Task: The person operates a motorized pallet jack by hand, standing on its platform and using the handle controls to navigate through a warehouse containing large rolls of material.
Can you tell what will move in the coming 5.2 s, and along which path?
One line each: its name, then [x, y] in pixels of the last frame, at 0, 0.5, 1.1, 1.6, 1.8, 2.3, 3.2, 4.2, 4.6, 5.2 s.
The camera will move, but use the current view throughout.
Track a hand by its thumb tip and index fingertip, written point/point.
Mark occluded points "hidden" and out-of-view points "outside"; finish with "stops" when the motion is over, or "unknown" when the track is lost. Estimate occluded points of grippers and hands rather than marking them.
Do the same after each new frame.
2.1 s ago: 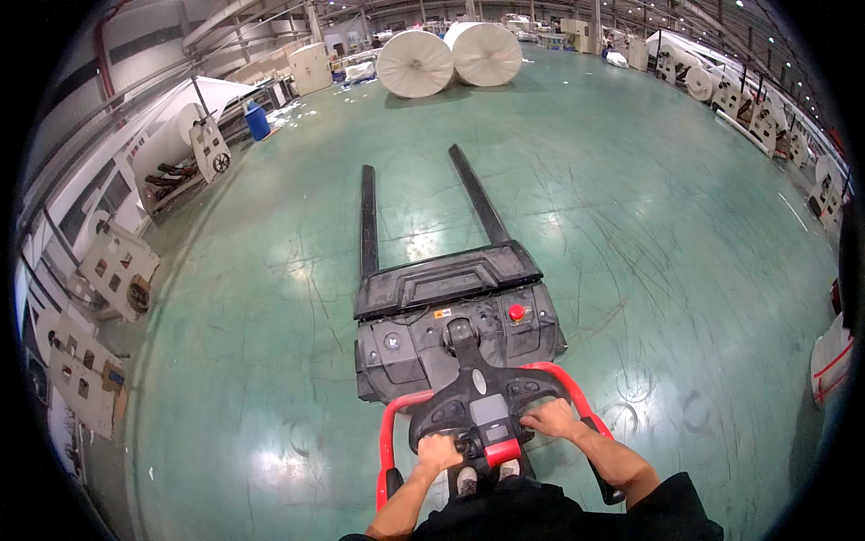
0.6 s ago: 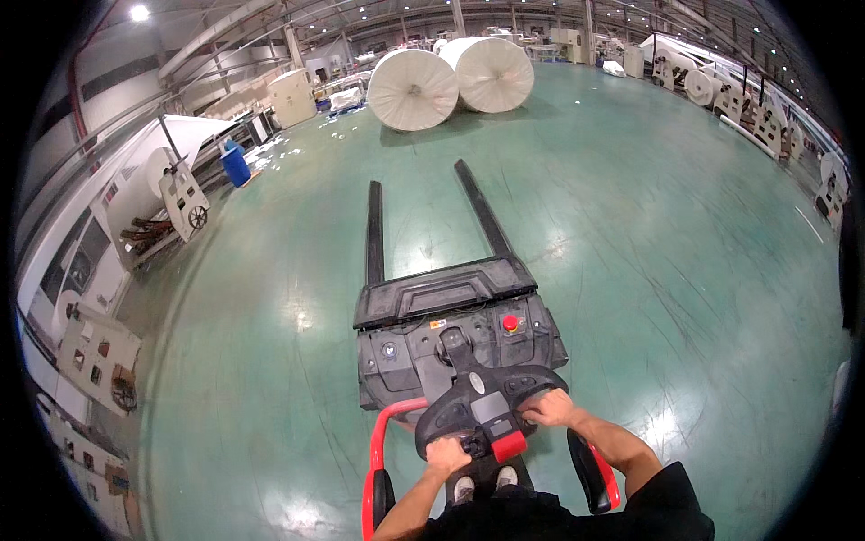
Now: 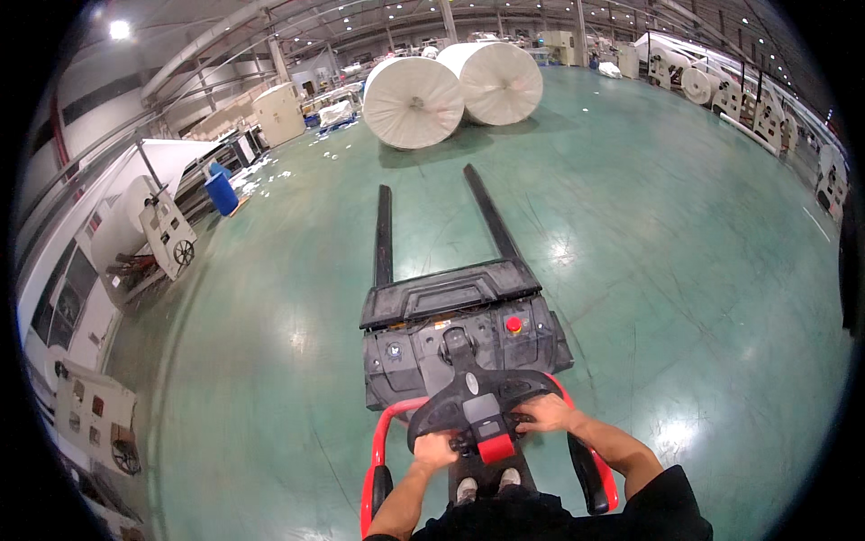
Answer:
black and red motorized pallet jack: [457, 334] [452, 340] [447, 351] [441, 343] [438, 344] [439, 339] [434, 335] [432, 337] stops
left hand: [455, 451]/[455, 437] [428, 444]/[435, 430] [428, 448]/[432, 433] [424, 437]/[416, 426] [422, 437]/[416, 426] [419, 444]/[427, 428] [428, 438]/[431, 426] [377, 421]/[382, 410] [371, 410]/[375, 399] [380, 419]/[386, 407]
right hand: [517, 431]/[516, 412] [484, 435]/[493, 427] [481, 441]/[491, 430] [471, 430]/[489, 422] [468, 431]/[488, 423] [472, 432]/[482, 426] [476, 420]/[489, 418] [420, 423]/[431, 424] [403, 426]/[423, 426] [417, 426]/[434, 429]

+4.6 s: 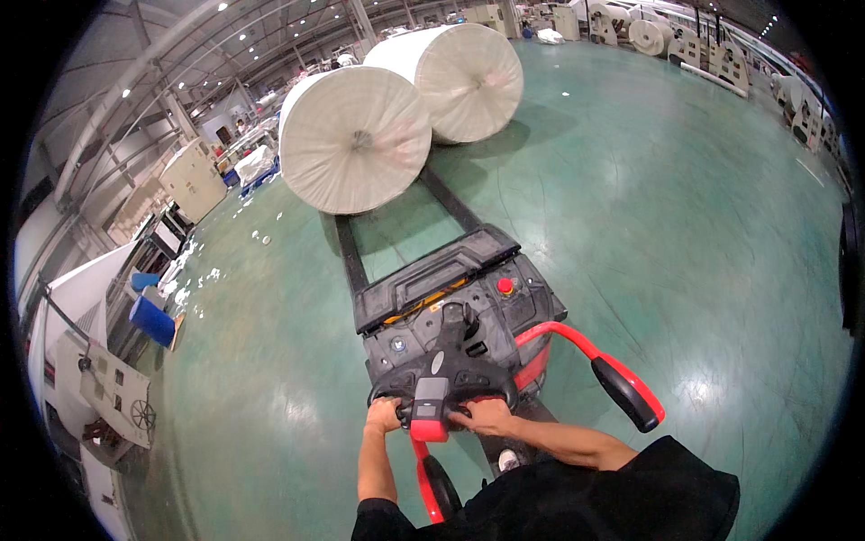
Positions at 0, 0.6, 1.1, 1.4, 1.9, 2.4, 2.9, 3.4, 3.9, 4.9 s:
black and red motorized pallet jack: [453, 312] [447, 314] [444, 315] [448, 314] [448, 313] [450, 322] [449, 327] [441, 347] [424, 351] [426, 347]
left hand: [402, 419]/[402, 405] [417, 425]/[419, 410] [443, 428]/[442, 414] [485, 423]/[482, 412] [484, 425]/[479, 412] [445, 435]/[445, 420] [449, 426]/[437, 417] [452, 467]/[446, 458] [427, 467]/[423, 460] [432, 450]/[433, 437]
right hand: [454, 418]/[473, 414] [470, 412]/[485, 413] [501, 404]/[506, 396] [535, 376]/[543, 373] [536, 385]/[536, 372] [502, 411]/[513, 398] [498, 413]/[512, 395] [506, 450]/[520, 439] [484, 465]/[499, 442] [485, 431]/[498, 427]

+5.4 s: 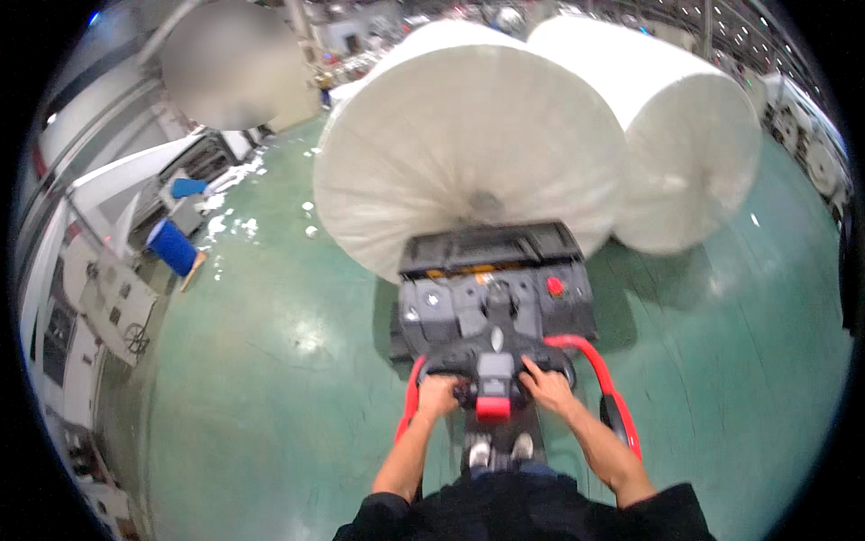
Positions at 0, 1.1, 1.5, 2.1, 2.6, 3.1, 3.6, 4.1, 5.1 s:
black and red motorized pallet jack: [496, 291] [501, 291] [499, 289] [502, 287] [499, 287] [501, 288] [500, 292] [495, 296] [492, 311]
left hand: [457, 396]/[464, 383] [463, 398]/[466, 381] [459, 396]/[465, 382] [460, 396]/[468, 382] [461, 395]/[462, 385] [466, 394]/[464, 381] [459, 390]/[461, 377] [460, 387]/[459, 376] [452, 423]/[452, 413]
right hand: [521, 380]/[525, 359] [528, 369]/[528, 359] [528, 368]/[528, 360] [528, 368]/[530, 359] [526, 369]/[529, 360] [529, 380]/[532, 363] [525, 397]/[535, 388] [525, 400]/[534, 380] [524, 427]/[537, 425]

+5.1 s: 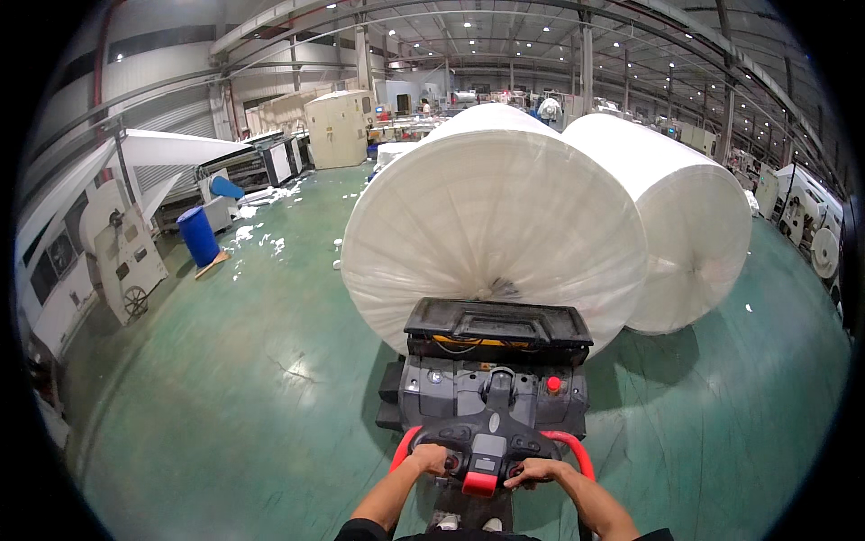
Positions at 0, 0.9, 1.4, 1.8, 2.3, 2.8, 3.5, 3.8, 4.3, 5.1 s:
black and red motorized pallet jack: [497, 380] [490, 489] outside outside outside outside outside outside outside outside
large white plastic-wrapped roll: [495, 254] [497, 333] [484, 460] [534, 457] [509, 407] [485, 397] [482, 383] [472, 383] [466, 399] [439, 433]
left hand: [440, 472]/[441, 464] outside outside unknown
right hand: [506, 486]/[518, 487] outside unknown

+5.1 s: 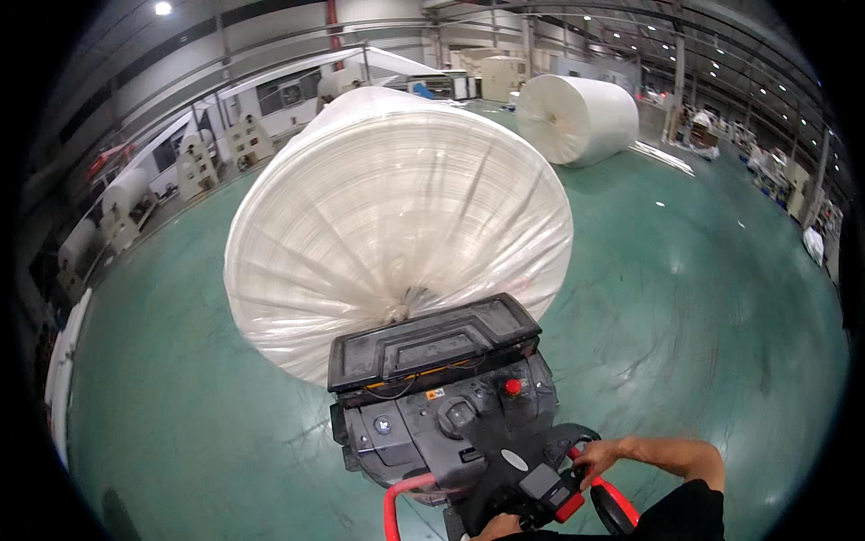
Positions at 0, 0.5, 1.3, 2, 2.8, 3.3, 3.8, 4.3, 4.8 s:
black and red motorized pallet jack: [453, 408] [477, 420] [482, 420] [479, 430] [472, 438] [463, 446] [456, 448] [440, 455] [402, 447]
large white plastic-wrapped roll: [400, 252] [411, 270] [427, 277] [422, 292] [390, 298] [368, 307] [355, 311] [336, 313] [312, 300]
left hand: [529, 528]/[517, 526] [546, 540]/[533, 537] [491, 533]/[481, 525] [480, 532]/[471, 521] [469, 532]/[457, 525] [460, 538]/[449, 531] outside/[440, 535] outside/[427, 540] outside/[412, 538]
right hand: [586, 488]/[576, 471] [596, 495]/[597, 478] [556, 496]/[561, 490] [539, 501]/[540, 494] unknown

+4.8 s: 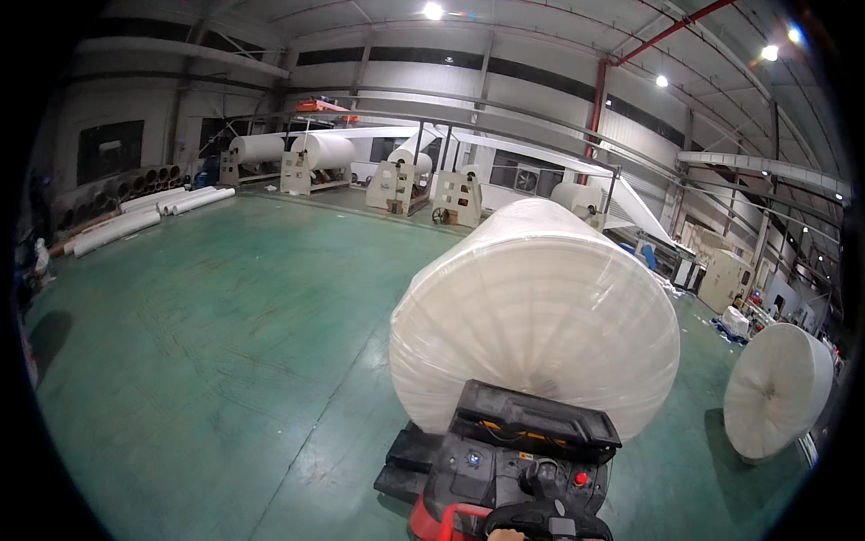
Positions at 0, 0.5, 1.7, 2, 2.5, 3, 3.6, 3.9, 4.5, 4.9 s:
black and red motorized pallet jack: [534, 469] [523, 446] [510, 407] [516, 394] [521, 386] [518, 379] [514, 370] [511, 362] [503, 342] [502, 341]
large white plastic-wrapped roll: [535, 344] [530, 327] [512, 301] [514, 295] [519, 292] [519, 288] [513, 282] [511, 277] [506, 267] [505, 266]
left hand: outside [495, 524]/[492, 518] [467, 459]/[469, 455] [481, 444]/[483, 440] [492, 440]/[492, 436] [495, 434]/[494, 431] [496, 423]/[493, 423] [491, 416]/[488, 416] [480, 389]/[479, 388] [478, 380]/[475, 380]

